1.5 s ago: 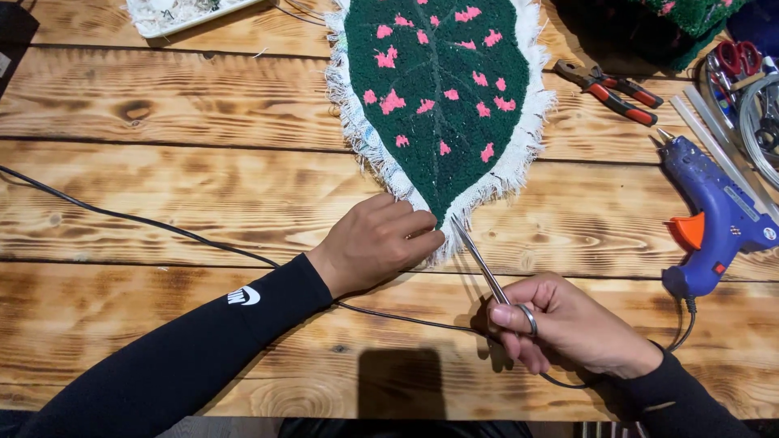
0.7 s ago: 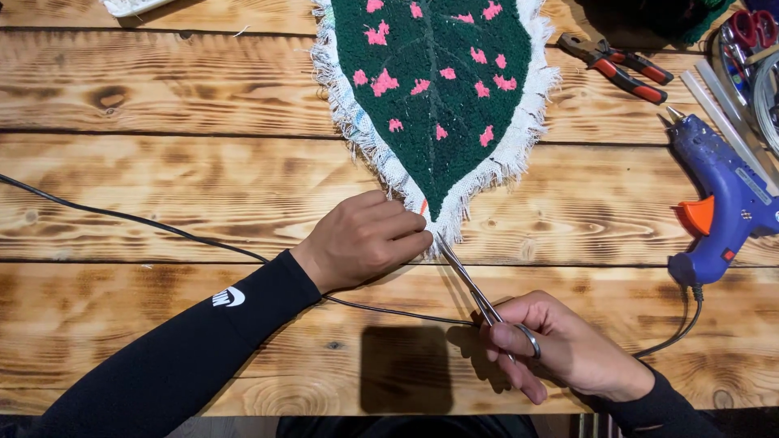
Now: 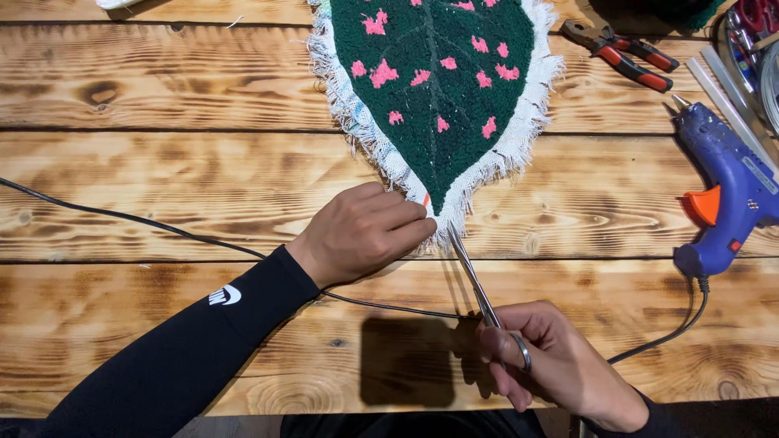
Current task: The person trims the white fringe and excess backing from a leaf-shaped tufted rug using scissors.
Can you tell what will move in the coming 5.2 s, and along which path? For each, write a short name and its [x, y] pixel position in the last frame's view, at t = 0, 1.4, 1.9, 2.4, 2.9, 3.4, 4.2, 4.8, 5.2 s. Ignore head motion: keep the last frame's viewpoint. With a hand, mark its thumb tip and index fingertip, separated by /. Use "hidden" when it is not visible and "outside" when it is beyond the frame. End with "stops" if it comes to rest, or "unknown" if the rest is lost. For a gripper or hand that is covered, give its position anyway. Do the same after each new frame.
metal scissors: [484, 304] [486, 298] [486, 298] [478, 297] [477, 300] [473, 296] [473, 295] [478, 300] [514, 288]
left hand: [414, 238]/[425, 226] [419, 236]/[432, 226] [417, 239]/[431, 227] [420, 241]/[432, 229] [420, 243]/[431, 229] [419, 242]/[431, 228] [418, 245]/[429, 229] [426, 240]/[428, 227] [406, 201]/[424, 180]
right hand: [489, 332]/[491, 368] [493, 329]/[503, 361] [492, 326]/[500, 360] [482, 325]/[488, 355] [474, 328]/[494, 367] [471, 319]/[486, 358] [475, 315]/[485, 357] [484, 326]/[488, 357] [510, 339]/[496, 345]

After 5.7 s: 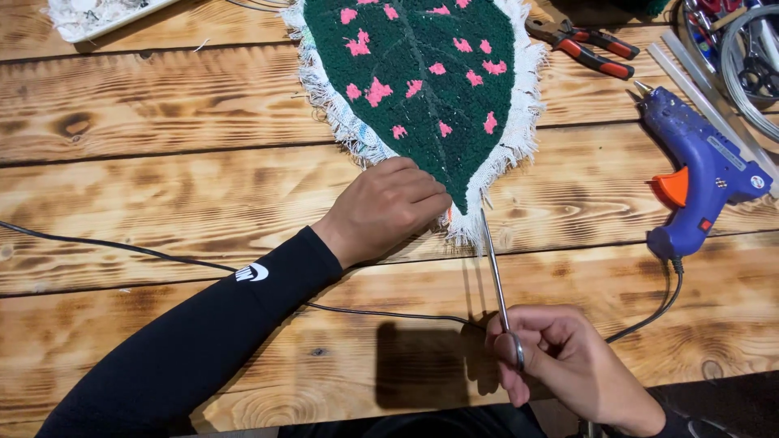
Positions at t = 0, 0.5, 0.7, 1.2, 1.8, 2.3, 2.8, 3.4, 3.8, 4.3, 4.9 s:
metal scissors: [499, 292] [467, 296] [467, 293] [456, 288] [442, 288] [445, 287] [442, 285] [444, 278] stops
left hand: [436, 213]/[442, 203] [436, 217]/[434, 213] [434, 217]/[434, 214] [433, 220]/[434, 215] stops
right hand: [507, 341]/[491, 336] [484, 332]/[464, 360] [483, 325]/[464, 355] [461, 312]/[447, 344] [433, 312]/[426, 351] [441, 308]/[435, 354] [431, 306]/[427, 348] [435, 301]/[432, 341] stops

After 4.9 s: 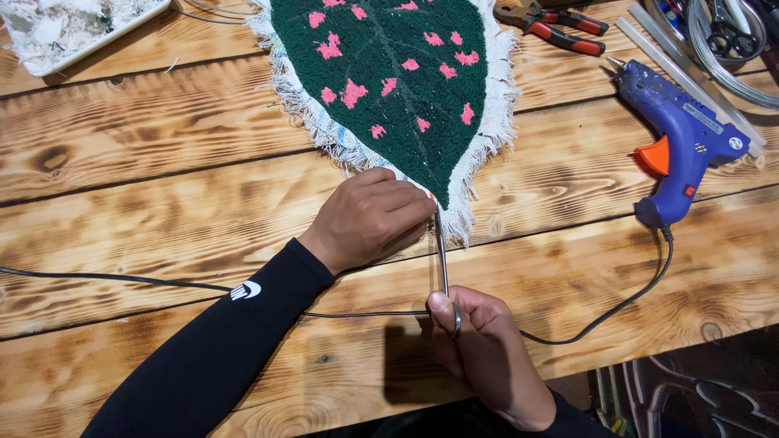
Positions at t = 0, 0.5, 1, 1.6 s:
metal scissors: [443, 269] [442, 267] [443, 268] [546, 153]
left hand: [427, 223]/[427, 211] [427, 221]/[426, 211] [427, 221]/[425, 211] [310, 90]/[299, 59]
right hand: [437, 296]/[442, 337] [438, 291]/[443, 335] [435, 291]/[441, 334] [523, 188]/[516, 203]

